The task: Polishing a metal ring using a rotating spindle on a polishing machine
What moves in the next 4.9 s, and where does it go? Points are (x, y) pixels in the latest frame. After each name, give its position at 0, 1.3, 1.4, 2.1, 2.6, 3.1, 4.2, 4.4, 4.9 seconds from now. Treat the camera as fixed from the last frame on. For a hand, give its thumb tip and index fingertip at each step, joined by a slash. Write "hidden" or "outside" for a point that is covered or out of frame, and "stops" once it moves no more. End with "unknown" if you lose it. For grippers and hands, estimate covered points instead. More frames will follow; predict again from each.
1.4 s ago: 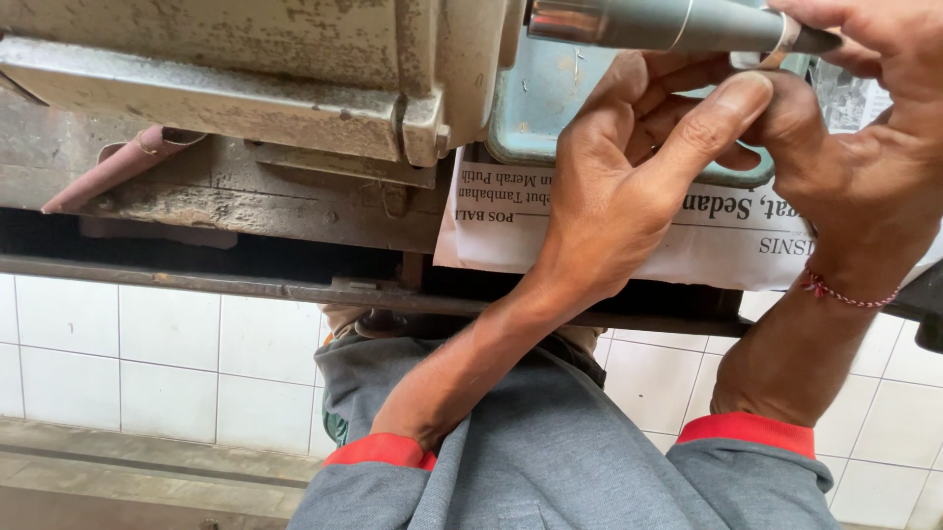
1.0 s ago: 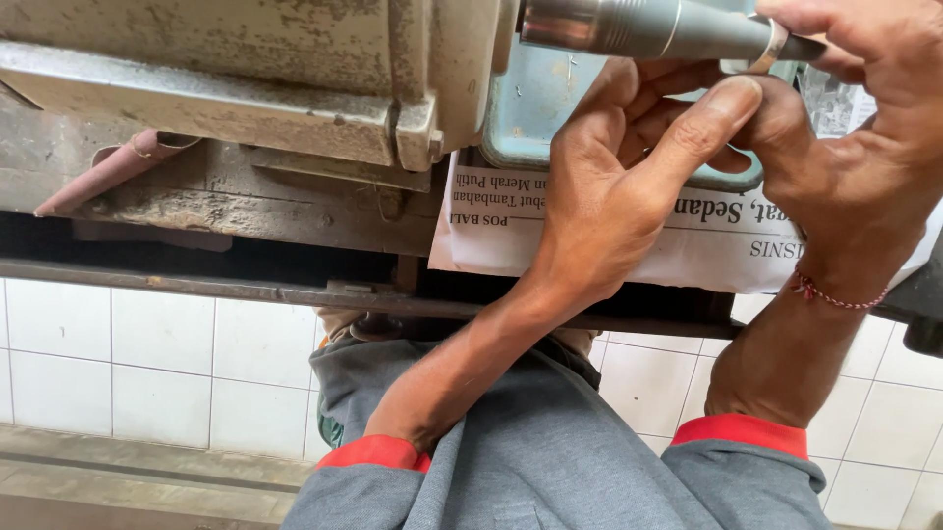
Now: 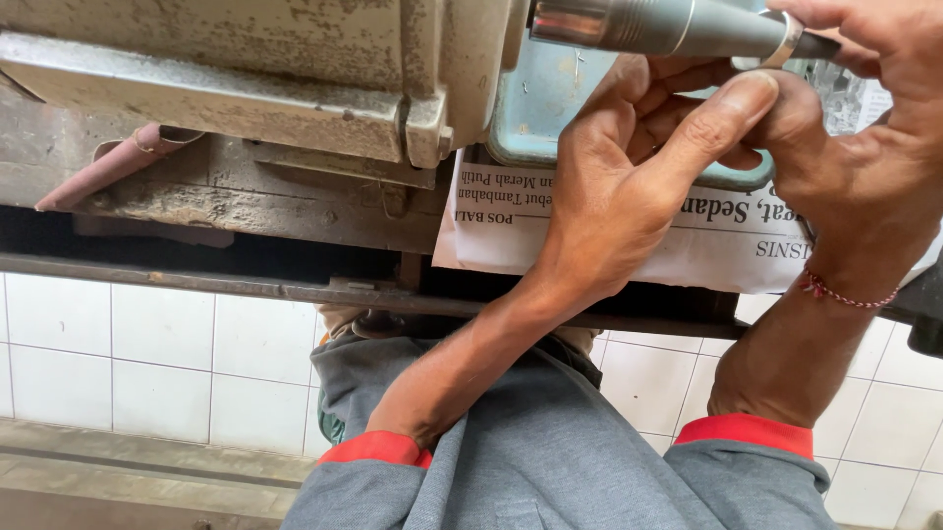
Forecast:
left hand: (749, 94)/(752, 48) (745, 99)/(745, 50) (745, 99)/(744, 47) (745, 100)/(740, 55) (746, 100)/(739, 67) (746, 100)/(738, 73) (737, 104)/(730, 72) stops

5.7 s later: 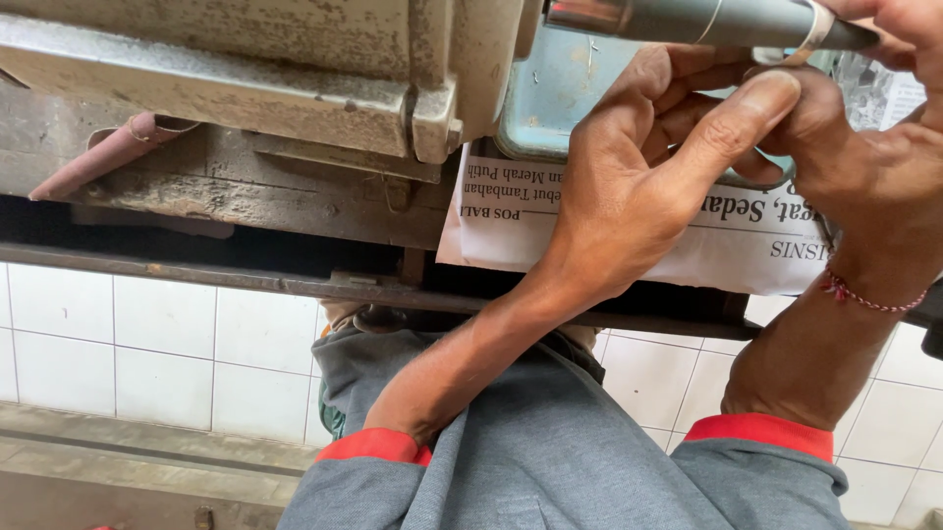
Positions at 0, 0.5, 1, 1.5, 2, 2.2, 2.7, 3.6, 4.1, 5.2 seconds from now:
left hand: (768, 96)/(760, 59) (771, 97)/(765, 51) (771, 96)/(763, 57) (774, 92)/(772, 35) (781, 89)/(777, 46) (781, 90)/(778, 58) (795, 88)/(782, 49) (770, 90)/(767, 54) (768, 90)/(767, 64) (775, 89)/(768, 70)
right hand: (817, 60)/(838, 19) (808, 54)/(836, 25) (821, 63)/(855, 24) (809, 54)/(813, 5) (823, 59)/(813, 2) (822, 55)/(820, 8) (836, 52)/(821, 3) (820, 59)/(818, 12) (798, 62)/outside (828, 55)/(845, 18)

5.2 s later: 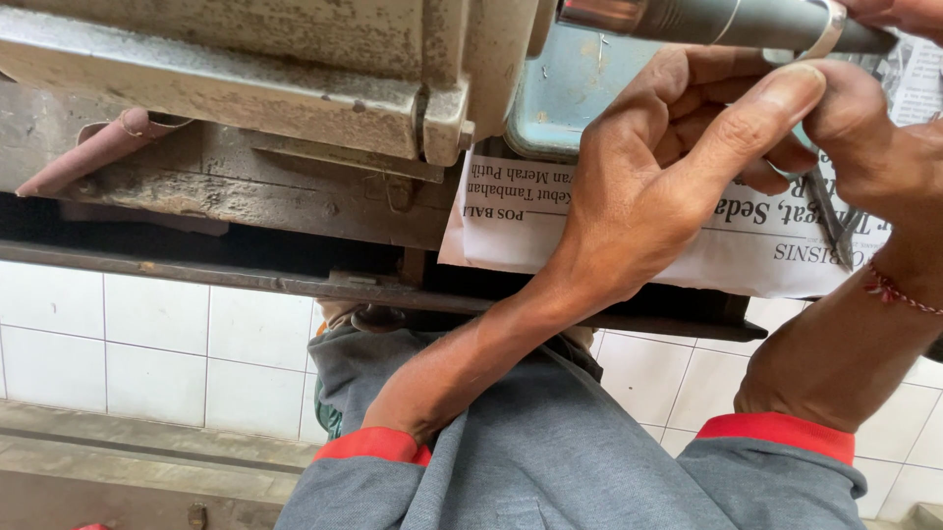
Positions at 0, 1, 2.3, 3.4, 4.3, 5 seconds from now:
silver metal ring: (821, 32) (813, 31) (918, 107) (891, 123) (879, 123) (872, 113)
left hand: (797, 88)/(783, 69) (787, 91)/(781, 72) (869, 155)/(894, 95) (842, 161)/(857, 89) (828, 150)/(854, 91) (825, 145)/(834, 120)
right hand: (841, 54)/(859, 16) (828, 51)/(850, 7) (923, 125)/outside (887, 134)/(940, 102) (871, 142)/(918, 97) (864, 122)/(910, 80)

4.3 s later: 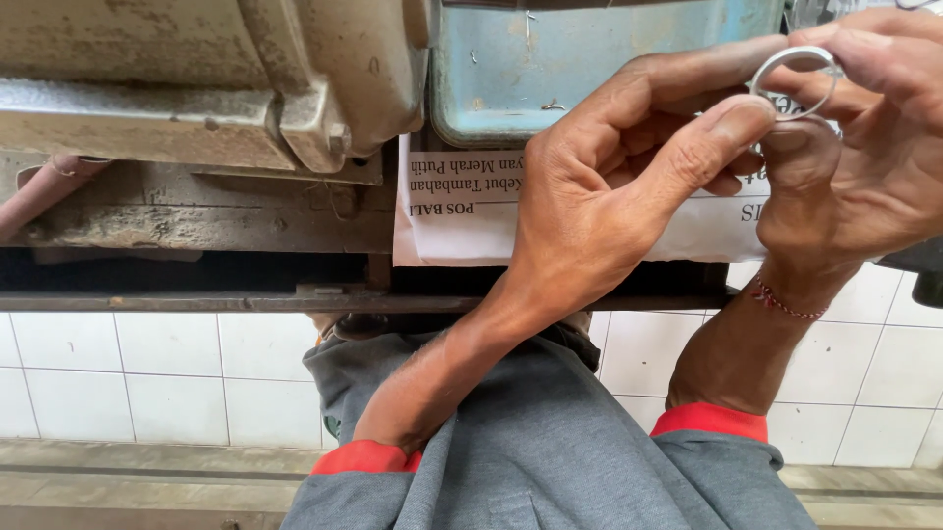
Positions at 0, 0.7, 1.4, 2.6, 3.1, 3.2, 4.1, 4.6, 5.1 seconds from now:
silver metal ring: (794, 84) (787, 74) (798, 9) outside stops
left hand: (743, 120)/(766, 53) (738, 116)/(752, 86) (733, 83)/(753, 21) (686, 65)/(695, 26) (686, 70)/(702, 35) (684, 74)/(704, 31) (692, 77)/(710, 31) stops
right hand: (789, 105)/(835, 51) (780, 85)/(823, 34) (794, 22)/outside (756, 15)/outside (766, 13)/outside (767, 15)/outside (771, 12)/outside (762, 2)/outside (770, 6)/outside

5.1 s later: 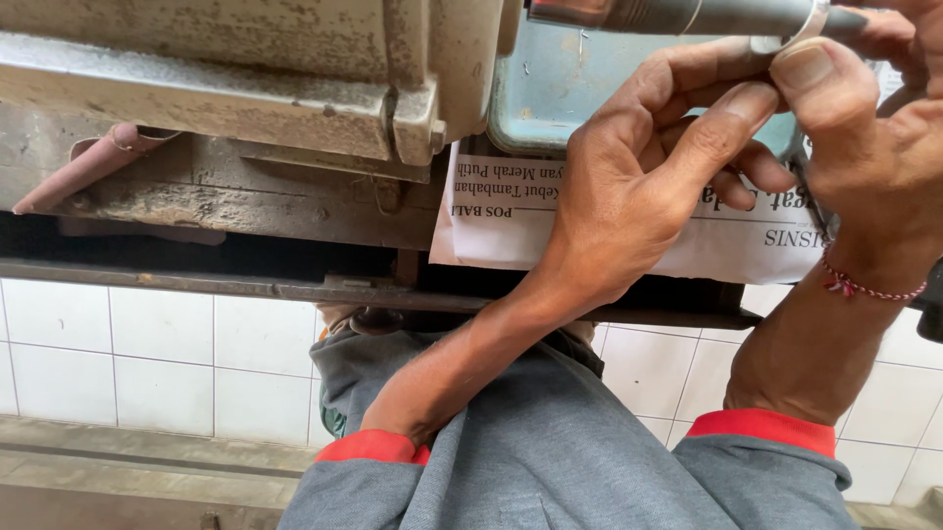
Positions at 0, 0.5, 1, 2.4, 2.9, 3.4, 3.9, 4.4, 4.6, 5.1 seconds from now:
silver metal ring: (804, 25) (804, 26) (804, 31) (795, 31) (805, 25) (868, 27) (852, 128) (865, 131) (867, 132) (872, 135)
left hand: (758, 97)/(771, 62) (757, 100)/(770, 64) (751, 104)/(766, 64) (752, 105)/(766, 65) (757, 100)/(773, 63) (755, 107)/(774, 58) (817, 144)/(837, 96) (808, 150)/(819, 97) (800, 148)/(811, 94) (796, 153)/(810, 98)
right hand: (815, 41)/(837, 17) (812, 45)/(843, 12) (808, 51)/(859, 13) (804, 45)/(827, 28) (811, 44)/(830, 7) (883, 57)/(861, 48) (846, 159)/(860, 99) (852, 143)/(891, 103) (856, 127)/(889, 104) (864, 130)/(881, 108)

